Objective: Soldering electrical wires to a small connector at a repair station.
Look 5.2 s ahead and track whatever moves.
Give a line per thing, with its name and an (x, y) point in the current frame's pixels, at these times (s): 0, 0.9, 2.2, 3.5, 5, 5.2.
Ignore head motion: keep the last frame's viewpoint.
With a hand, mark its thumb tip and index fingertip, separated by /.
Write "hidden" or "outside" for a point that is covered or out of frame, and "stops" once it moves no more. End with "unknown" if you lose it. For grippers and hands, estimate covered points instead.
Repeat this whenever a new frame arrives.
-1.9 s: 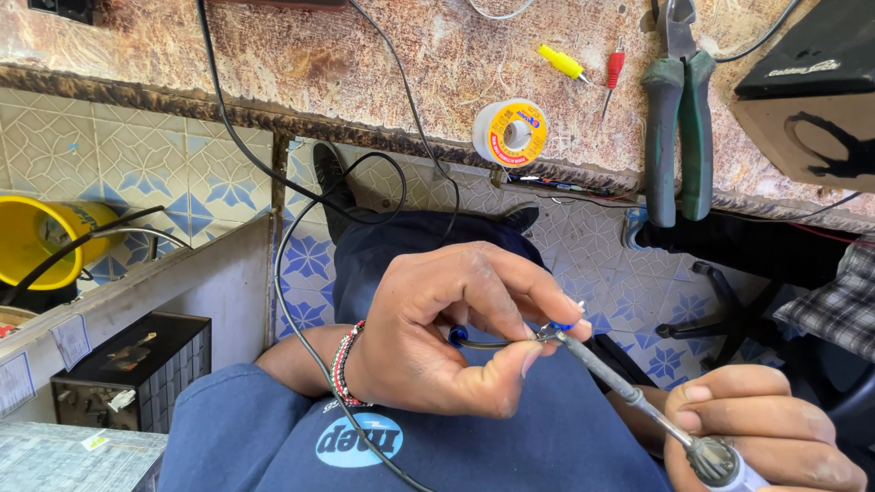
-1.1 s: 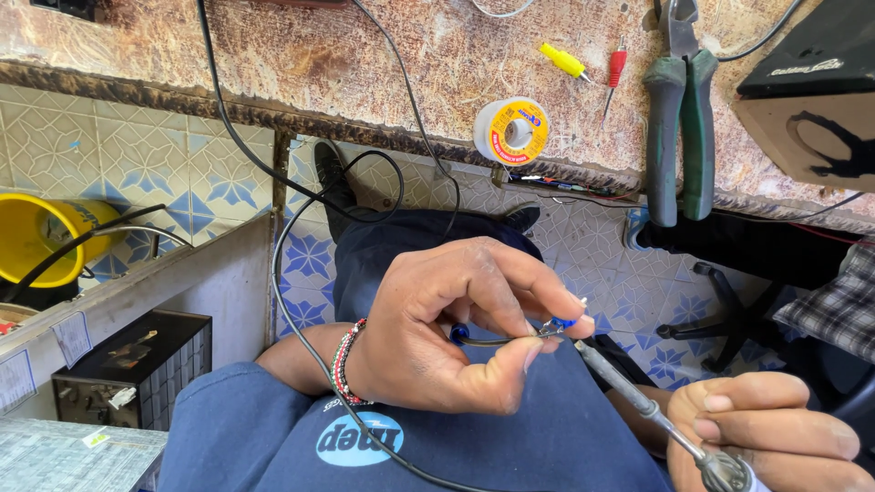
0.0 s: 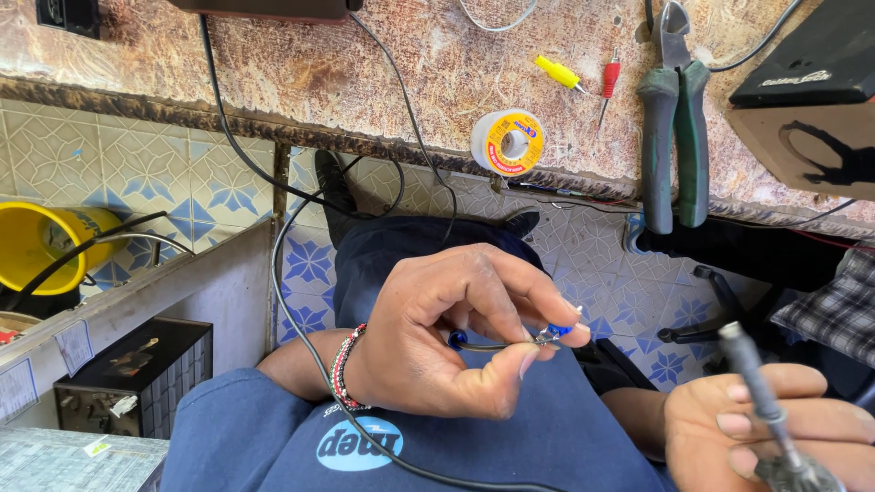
soldering iron: (800, 471) (689, 235) (708, 358) (718, 275) (698, 286) (689, 275)
small blue connector with black wire: (552, 332) (592, 311) (589, 306) (589, 314) (562, 304) (557, 309)
left hand: (540, 354)/(513, 344) (561, 324)/(552, 312) (553, 317)/(539, 311) (550, 315)/(537, 304) (537, 315)/(518, 298) (531, 317)/(512, 302)
right hand: (769, 416)/(725, 388) (619, 319)/(683, 286) (577, 326)/(655, 400) (598, 352)/(678, 347) (622, 345)/(587, 308) (622, 337)/(585, 306)

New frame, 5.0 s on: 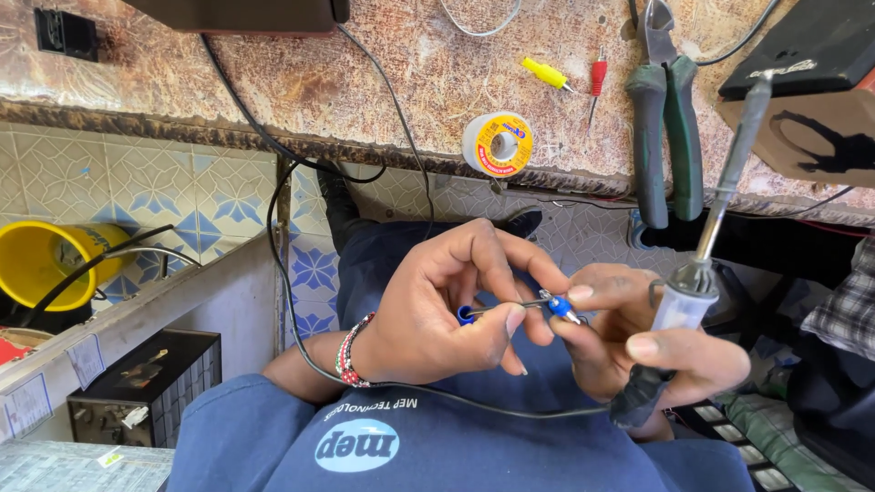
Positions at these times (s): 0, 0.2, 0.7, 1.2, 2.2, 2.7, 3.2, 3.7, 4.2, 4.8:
soldering iron: (693, 283) (684, 272) (677, 273) (676, 284) (697, 298) (804, 440) (705, 482) (690, 450) (683, 442) (682, 445)
small blue connector with black wire: (556, 306) (552, 310) (547, 310) (546, 314) (545, 322) (536, 305) (533, 299) (526, 299) stops
left hand: (529, 319)/(511, 302) (522, 321)/(505, 306) (525, 328)/(502, 307) (531, 326)/(498, 309) (527, 331)/(497, 314) (520, 316)/(490, 307) (517, 317)/(486, 308) (512, 317)/(480, 314) (509, 320)/(481, 313) (505, 319)/(479, 313)
right hand: (620, 344)/(584, 308) (620, 336)/(582, 307) (582, 323)/(615, 343) (576, 320)/(607, 344) (630, 361)/(583, 314) (770, 462)/(788, 419) (733, 425)/(722, 458) (683, 404)/(697, 436) (676, 397)/(703, 423) (677, 397)/(685, 425)

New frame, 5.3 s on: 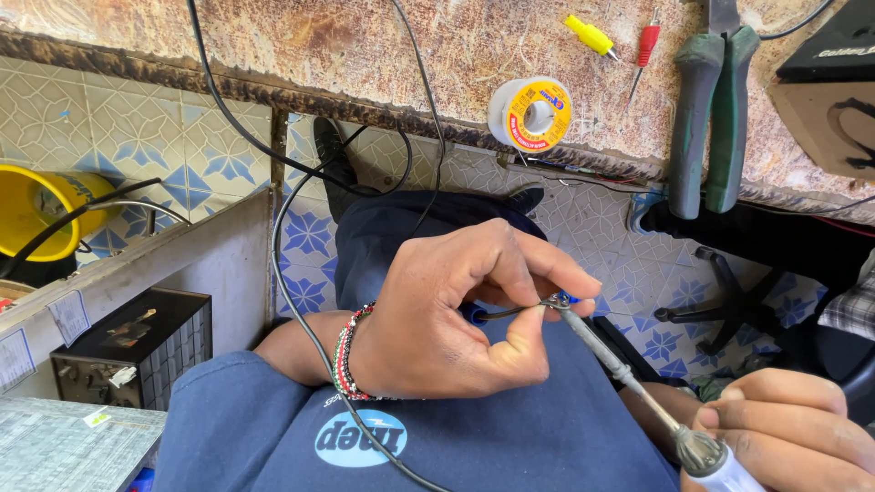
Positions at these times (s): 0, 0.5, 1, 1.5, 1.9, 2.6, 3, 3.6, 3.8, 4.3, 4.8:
soldering iron: (699, 451) (697, 445) (704, 457) (697, 448) (697, 450) (707, 466) (727, 477) (806, 394) (814, 415) (777, 405) (794, 391)
small blue connector with black wire: (562, 301) (560, 299) (560, 300) (559, 303) (559, 307) (556, 305) (557, 310) (581, 312) stops
left hand: (531, 311)/(511, 309) (531, 313)/(508, 309) (532, 312)/(508, 311) (532, 318)/(508, 315) (529, 320)/(508, 318) (521, 310)/(508, 322) (533, 327)/(511, 326) (562, 338)/(542, 323) (560, 331)/(546, 322) (558, 316)/(544, 321) (558, 322)/(545, 323)
right hand: (694, 399)/(710, 434) (678, 423)/(711, 432) (691, 403)/(708, 437) (675, 419)/(710, 433) (680, 411)/(712, 435) (688, 411)/(708, 440) (771, 420)/(744, 447) (586, 325)/(681, 426) (579, 318)/(684, 438) (574, 329)/(660, 433) (571, 323)/(676, 426)

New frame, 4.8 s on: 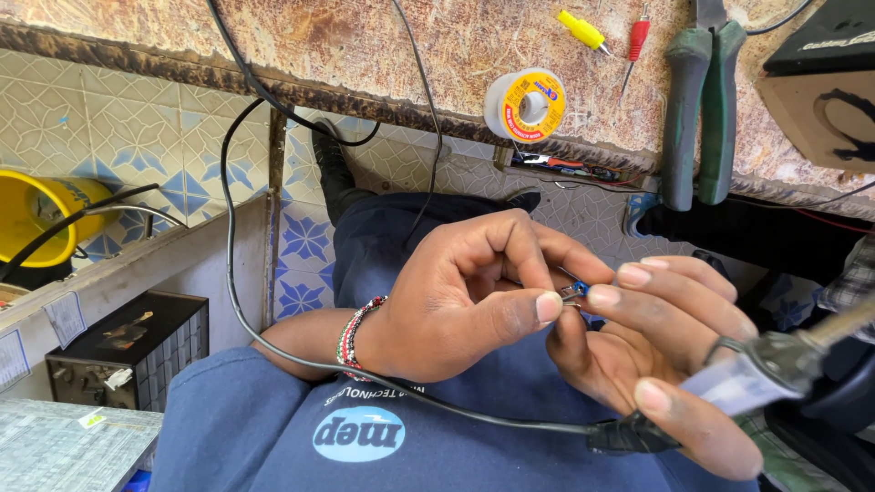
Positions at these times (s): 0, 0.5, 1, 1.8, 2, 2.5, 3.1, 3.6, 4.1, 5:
soldering iron: (782, 362) (780, 360) (786, 351) hidden hidden hidden (706, 465) (692, 451) (698, 461) (696, 459)
small blue connector with black wire: (574, 290) (578, 289) (578, 288) (570, 291) (573, 292) (570, 289) (561, 291) (558, 291) stops
left hand: (553, 303)/(541, 306) (556, 307)/(547, 305) (555, 309)/(546, 304) (554, 307)/(523, 301) (559, 311)/(525, 304) (550, 306)/(522, 301) (538, 302)/(507, 304) (539, 301)/(507, 304) (533, 302)/(502, 301) (529, 297)/(499, 302)
right hand: (566, 307)/(669, 400) (563, 310)/(660, 394) (567, 308)/(638, 351) outside/(753, 425) outside/(737, 433) (806, 412)/(859, 442) (717, 388)/(724, 452) (671, 369)/(673, 435) (689, 380)/(694, 438) (712, 424)/(755, 450)

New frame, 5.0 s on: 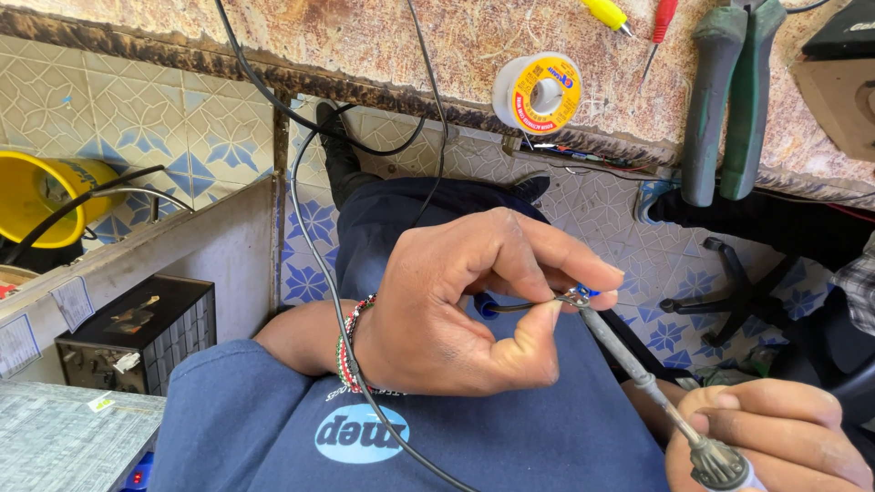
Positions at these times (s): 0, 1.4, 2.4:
soldering iron: (715, 462) (706, 459) outside
right hand: (735, 428)/(778, 454) (766, 461)/(803, 443) outside

